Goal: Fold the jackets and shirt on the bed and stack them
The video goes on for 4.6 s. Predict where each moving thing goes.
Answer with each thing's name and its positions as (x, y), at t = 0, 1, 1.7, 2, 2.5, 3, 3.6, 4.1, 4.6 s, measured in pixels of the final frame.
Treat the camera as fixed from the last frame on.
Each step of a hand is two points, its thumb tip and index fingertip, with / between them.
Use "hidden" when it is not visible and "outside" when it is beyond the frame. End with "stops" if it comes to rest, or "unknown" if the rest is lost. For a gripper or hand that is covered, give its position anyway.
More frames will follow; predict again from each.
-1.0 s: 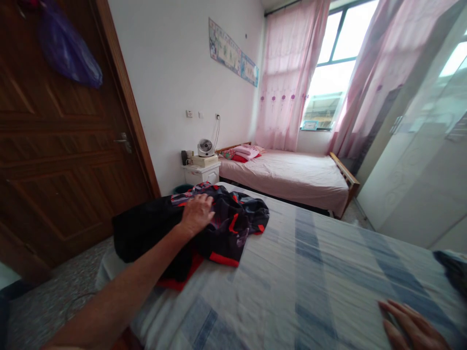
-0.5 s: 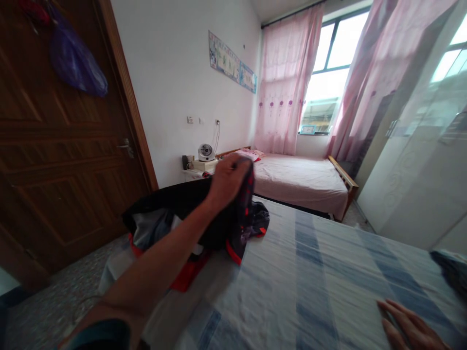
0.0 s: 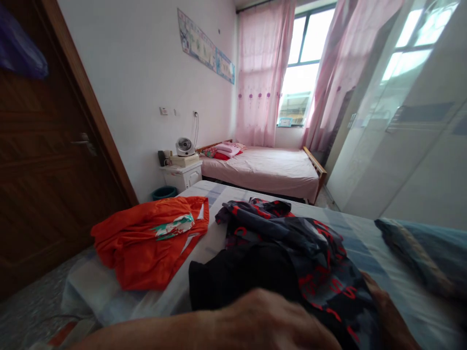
black and red patterned hooded jacket: (285, 272) (310, 281) (296, 276) (293, 257) (292, 242) (280, 262) (302, 308) (291, 311) (294, 296)
left hand: outside (201, 212)/(200, 210) (255, 214)/(256, 216) (260, 175)/(261, 175) (239, 234)/(241, 227) (236, 280)/(246, 253) (191, 284)/(216, 259) (206, 285)/(215, 272) (215, 237)/(218, 227)

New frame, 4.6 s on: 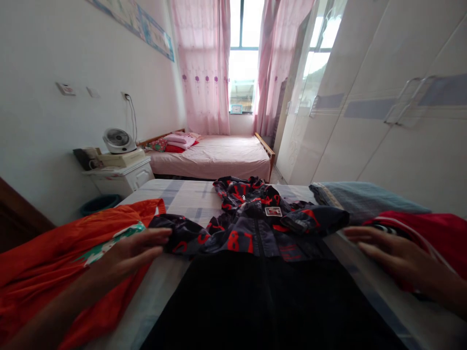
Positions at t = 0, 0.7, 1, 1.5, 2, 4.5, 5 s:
black and red patterned hooded jacket: (261, 267) (256, 252) (255, 249) (249, 243) (249, 242) (257, 273) (263, 295)
left hand: (174, 241)/(177, 229) (194, 194)/(194, 197) (220, 217)/(219, 219) (195, 179)/(195, 181) (204, 181)/(204, 184) outside/(140, 317) outside
right hand: (348, 231)/(334, 221) (300, 199)/(298, 202) (289, 202)/(289, 203) (301, 188)/(300, 191) (292, 190)/(291, 191) (384, 317)/(368, 296) outside

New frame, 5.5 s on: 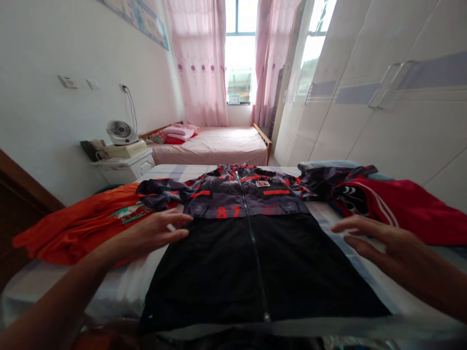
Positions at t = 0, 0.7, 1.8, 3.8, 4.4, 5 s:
black and red patterned hooded jacket: (250, 233) (246, 217) (245, 220) (245, 212) (238, 216) (235, 212)
left hand: (187, 235)/(193, 224) (217, 190)/(212, 184) (213, 192)/(214, 188) (234, 222)/(239, 217) (223, 217)/(228, 209) (145, 180)/(147, 180)
right hand: (345, 243)/(334, 233) (251, 195)/(251, 188) unknown

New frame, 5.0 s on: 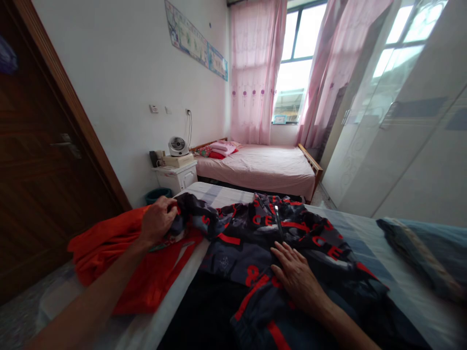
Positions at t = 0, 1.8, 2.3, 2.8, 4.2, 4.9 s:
black and red patterned hooded jacket: (270, 272) (272, 276) (279, 289) (275, 291) (271, 264) (277, 280)
right hand: (273, 266)/(270, 250) (316, 297)/(305, 271) (326, 311)/(311, 277) (315, 345)/(301, 338) (236, 197)/(236, 202) (275, 308)/(268, 276)

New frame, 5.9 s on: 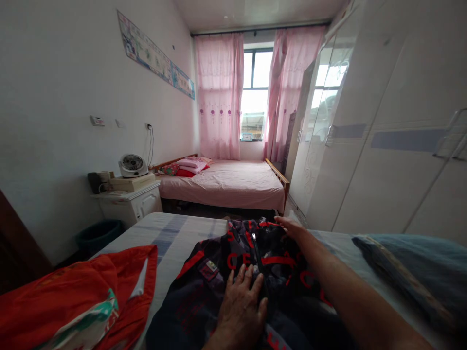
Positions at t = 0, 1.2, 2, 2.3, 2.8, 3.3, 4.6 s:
black and red patterned hooded jacket: (252, 292) outside outside (264, 343) outside outside hidden
left hand: (269, 300)/(265, 275) (274, 346)/(278, 333) (256, 286)/(266, 285) outside outside (269, 342)/(270, 300) unknown
right hand: (271, 215)/(272, 218) (318, 293)/(310, 290) (286, 245)/(287, 251) (289, 251)/(291, 252) (298, 276)/(299, 275) (283, 310)/(274, 271) unknown

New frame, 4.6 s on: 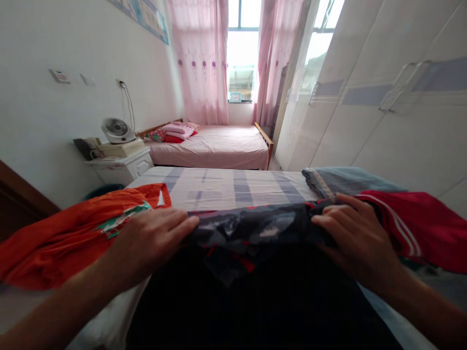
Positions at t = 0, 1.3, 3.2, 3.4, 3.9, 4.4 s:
black and red patterned hooded jacket: (255, 267) (251, 284) (266, 296) (289, 308) (314, 288) (310, 286)
left hand: (191, 233)/(200, 224) (217, 229)/(219, 220) (204, 261)/(210, 231) (252, 246)/(250, 216) (346, 257)/(316, 218) outside/(410, 339)
right hand: (316, 237)/(309, 226) (248, 229)/(251, 218) (241, 250)/(245, 227) (250, 270)/(251, 239) outside (344, 276)/(314, 238)

